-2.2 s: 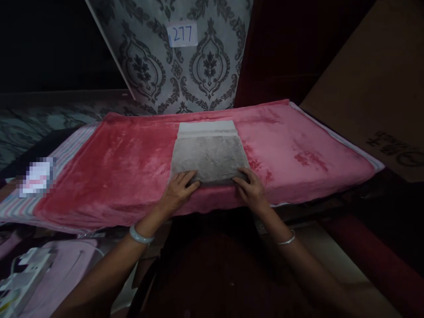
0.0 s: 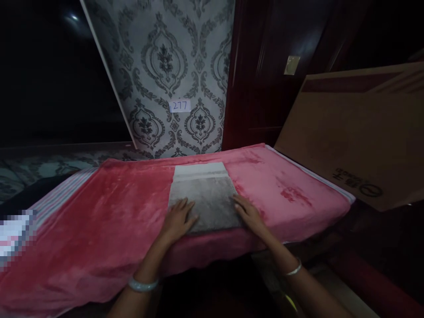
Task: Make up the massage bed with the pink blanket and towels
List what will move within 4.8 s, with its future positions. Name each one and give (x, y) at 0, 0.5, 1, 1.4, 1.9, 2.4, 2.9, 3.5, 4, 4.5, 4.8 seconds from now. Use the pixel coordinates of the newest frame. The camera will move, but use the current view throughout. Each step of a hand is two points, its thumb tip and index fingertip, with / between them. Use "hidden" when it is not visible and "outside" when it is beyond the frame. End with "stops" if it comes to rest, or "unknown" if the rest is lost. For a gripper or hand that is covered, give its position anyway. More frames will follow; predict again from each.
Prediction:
left hand: (195, 213)/(193, 202) (179, 179)/(171, 184) (181, 176)/(178, 182) (175, 178)/(172, 183) (176, 182)/(173, 178) (194, 189)/(193, 179) (195, 190)/(197, 178) (190, 188)/(185, 179) (208, 194)/(206, 180) (191, 187)/(184, 179) (190, 178)/(185, 174)

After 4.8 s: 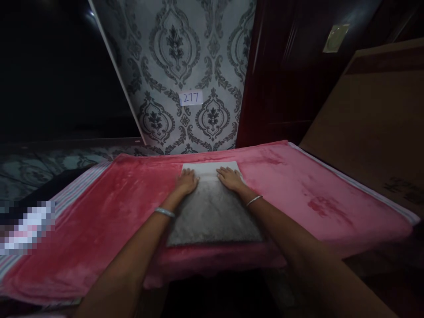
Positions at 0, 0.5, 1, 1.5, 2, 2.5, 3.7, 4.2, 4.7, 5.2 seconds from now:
folded gray towel: (213, 201) (213, 201) (213, 201) (213, 201) (213, 201) (213, 201) (184, 249) (183, 251) (209, 204) (212, 205)
left hand: (198, 178)/(194, 172) (208, 176)/(202, 169) (198, 182)/(193, 173) (192, 207)/(190, 193) (169, 234)/(173, 231) (219, 260)/(223, 253) (145, 270)/(143, 265) (145, 261)/(138, 249) (174, 188)/(170, 184) unknown
right hand: (217, 175)/(215, 170) (216, 175)/(215, 169) (216, 178)/(217, 171) (230, 204)/(228, 192) (261, 228)/(256, 210) (257, 231)/(259, 209) unknown

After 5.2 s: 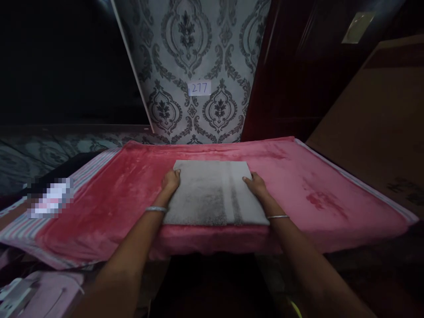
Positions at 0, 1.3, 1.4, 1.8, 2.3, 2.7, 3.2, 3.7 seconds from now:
right hand: (243, 177)/(246, 173) (228, 170)/(231, 165) (228, 170)/(232, 165) (232, 176)/(236, 168) (239, 202)/(240, 189) (242, 204)/(243, 191) (250, 224)/(241, 205) (256, 224)/(247, 212)

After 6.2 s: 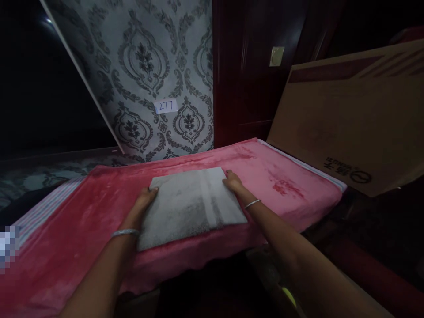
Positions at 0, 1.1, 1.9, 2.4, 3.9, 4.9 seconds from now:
folded gray towel: (191, 204) (193, 203) (193, 203) (193, 203) (178, 186) (192, 204)
right hand: (223, 180)/(224, 172) (218, 167)/(222, 169) (206, 185)/(209, 176) (222, 200)/(222, 190) (183, 179)/(167, 170) (208, 200)/(208, 188)

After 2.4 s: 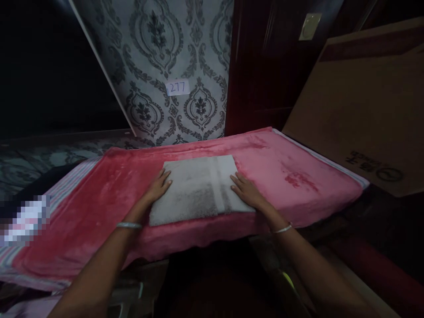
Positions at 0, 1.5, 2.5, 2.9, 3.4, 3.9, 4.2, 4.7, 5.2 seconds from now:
folded gray towel: (201, 188) (189, 168) (201, 188) stops
right hand: (230, 187)/(230, 177) (194, 163)/(178, 152) (216, 186)/(216, 174) (213, 186)/(214, 175) (198, 174)/(195, 167) (183, 166)/(185, 159) (187, 160)/(187, 158) (187, 159)/(186, 160) (185, 159)/(184, 156)

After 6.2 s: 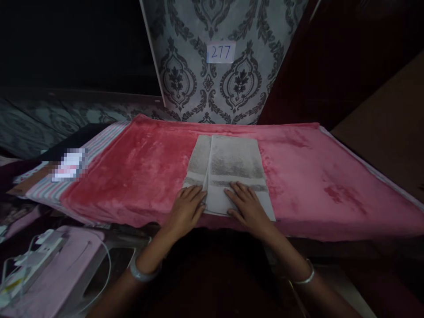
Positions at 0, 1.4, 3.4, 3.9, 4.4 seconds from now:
folded gray towel: (227, 174) (227, 174) (317, 220) (278, 153) (231, 177)
left hand: (202, 206)/(207, 194) (194, 184)/(182, 171) (221, 194)/(229, 184) (203, 110)/(199, 116) (204, 148)/(200, 150)
right hand: (228, 207)/(223, 190) (210, 206)/(200, 189) unknown

